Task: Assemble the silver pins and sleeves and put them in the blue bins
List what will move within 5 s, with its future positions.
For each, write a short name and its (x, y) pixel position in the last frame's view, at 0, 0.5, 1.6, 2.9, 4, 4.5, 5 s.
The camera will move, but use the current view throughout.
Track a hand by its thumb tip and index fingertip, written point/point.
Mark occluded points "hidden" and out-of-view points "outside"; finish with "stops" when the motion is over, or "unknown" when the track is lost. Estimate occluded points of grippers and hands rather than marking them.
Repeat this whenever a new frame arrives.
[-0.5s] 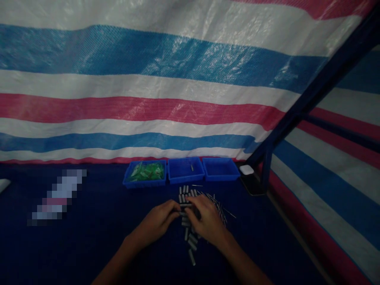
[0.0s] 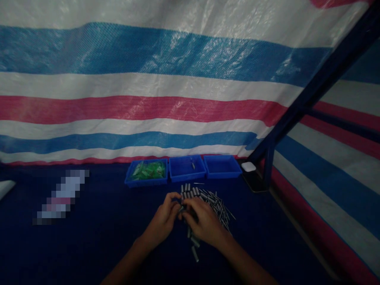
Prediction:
left hand: (179, 204)/(182, 199) (184, 210)/(185, 209) (177, 209)/(178, 211) (171, 199)/(175, 194) (181, 208)/(184, 205) (179, 201)/(181, 210) (179, 198)/(179, 196)
right hand: (187, 213)/(182, 211) (187, 209)/(189, 216) (188, 208)/(185, 199) (186, 206)/(183, 207) (192, 200)/(189, 196) (185, 208)/(181, 205) (204, 176)/(208, 167)

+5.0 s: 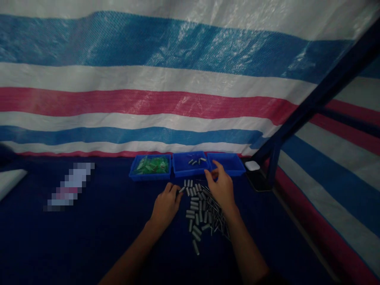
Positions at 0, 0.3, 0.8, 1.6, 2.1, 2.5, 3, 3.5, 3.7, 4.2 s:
silver sleeve: (182, 189) (181, 192) (183, 201) hidden hidden hidden hidden hidden hidden hidden
left hand: (181, 192)/(181, 191) (179, 193)/(181, 194) (180, 195)/(178, 208) (181, 188)/(180, 189) (183, 187)/(186, 193) (185, 196)/(191, 189) (186, 195)/(186, 196) (186, 188)/(184, 198) (185, 188)/(186, 194) (183, 192)/(184, 190)
right hand: (207, 172)/(211, 163) (199, 191)/(196, 184) (185, 204)/(186, 205) (195, 190)/(193, 185) (190, 193)/(188, 195) (209, 168)/(214, 160) (195, 191)/(192, 186) (191, 197)/(190, 197) (195, 192)/(195, 192) (196, 161)/(194, 162)

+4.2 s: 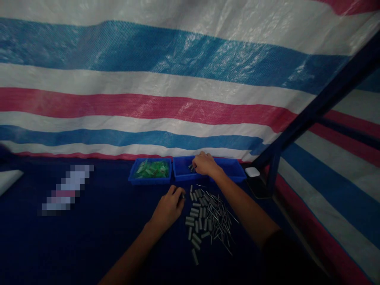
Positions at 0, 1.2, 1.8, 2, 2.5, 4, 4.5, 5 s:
left hand: (183, 198)/(185, 196) (182, 193)/(186, 188) (182, 189)/(185, 179) (185, 196)/(194, 189) (186, 203)/(189, 201) (180, 198)/(183, 194) (184, 205)/(187, 205) (185, 219)/(188, 217)
right hand: (197, 167)/(195, 167) (188, 201)/(187, 206) (202, 179)/(203, 177) (202, 182)/(203, 179) (204, 185)/(202, 182) (187, 200)/(184, 191) (190, 194)/(188, 194) (190, 195)/(188, 190)

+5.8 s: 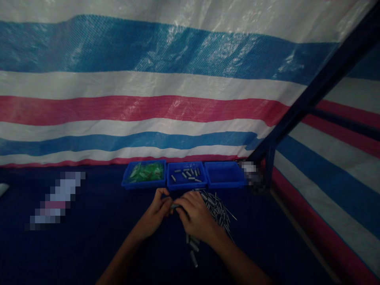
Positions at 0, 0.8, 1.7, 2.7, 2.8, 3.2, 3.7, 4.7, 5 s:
silver sleeve: hidden (186, 219) (185, 191) hidden hidden hidden hidden hidden hidden
silver sleeve: hidden hidden hidden (182, 186) (177, 178) hidden hidden hidden hidden
silver sleeve: hidden hidden hidden hidden hidden (187, 231) (177, 202) hidden hidden
left hand: (171, 199)/(169, 198) (181, 220)/(186, 217) (185, 213)/(189, 213) (179, 211)/(181, 212) (182, 226)/(189, 224) (186, 231)/(190, 228) (174, 201)/(178, 217) (177, 205)/(179, 214) (171, 198)/(174, 213)
right hand: (179, 209)/(174, 207) (188, 176)/(185, 174) (188, 191)/(185, 191) (184, 191)/(184, 190) (183, 186)/(187, 179) (184, 201)/(183, 193) (183, 204)/(178, 206) (181, 209)/(178, 203) (181, 209)/(178, 208)

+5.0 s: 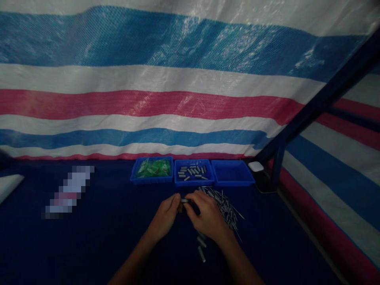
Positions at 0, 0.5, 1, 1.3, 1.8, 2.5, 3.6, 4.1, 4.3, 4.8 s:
silver sleeve: hidden (201, 235) (197, 231) (187, 205) (193, 176) hidden hidden hidden hidden hidden
silver sleeve: hidden hidden hidden hidden (199, 206) (192, 202) hidden hidden hidden hidden
silver sleeve: hidden hidden hidden hidden hidden hidden (194, 204) (192, 196) (205, 172) hidden
left hand: (179, 194)/(181, 209) (198, 243)/(199, 233) (195, 232)/(198, 227) (185, 202)/(185, 213) (192, 213)/(197, 208) (188, 205)/(190, 203) (190, 203)/(191, 209) (185, 197)/(188, 206) (189, 202)/(192, 204) (191, 207)/(195, 207)
right hand: (189, 205)/(186, 204) (194, 180)/(195, 174) (193, 201)/(189, 200) (190, 212)/(188, 205) (203, 182)/(204, 173) (199, 195)/(196, 192) (210, 188)/(209, 181) (197, 197)/(196, 200) (203, 175)/(204, 177) (195, 169)/(196, 172)

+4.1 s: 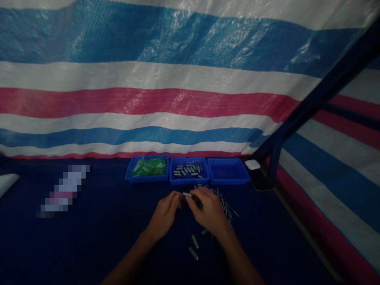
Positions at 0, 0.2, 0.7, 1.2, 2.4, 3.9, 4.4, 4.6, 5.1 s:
silver sleeve: (187, 194) (200, 171) hidden hidden hidden hidden hidden hidden hidden
silver sleeve: (195, 241) (195, 241) (195, 241) (195, 241) (195, 241) (195, 241) (195, 241) (195, 241) (188, 203)
left hand: (180, 195)/(183, 204) (184, 201)/(187, 202) (186, 206)/(190, 206) (187, 209)/(190, 207) (188, 198)/(190, 194) (184, 196)/(184, 208) (188, 240)/(194, 233) (188, 239)/(198, 233) (186, 203)/(186, 213)
right hand: (191, 196)/(191, 198) (198, 174)/(199, 176) (191, 167)/(192, 170) (197, 170)/(197, 172) (205, 189)/(203, 190) (191, 206)/(189, 202) (192, 171)/(194, 164) (202, 168)/(205, 162) (190, 207)/(187, 200)

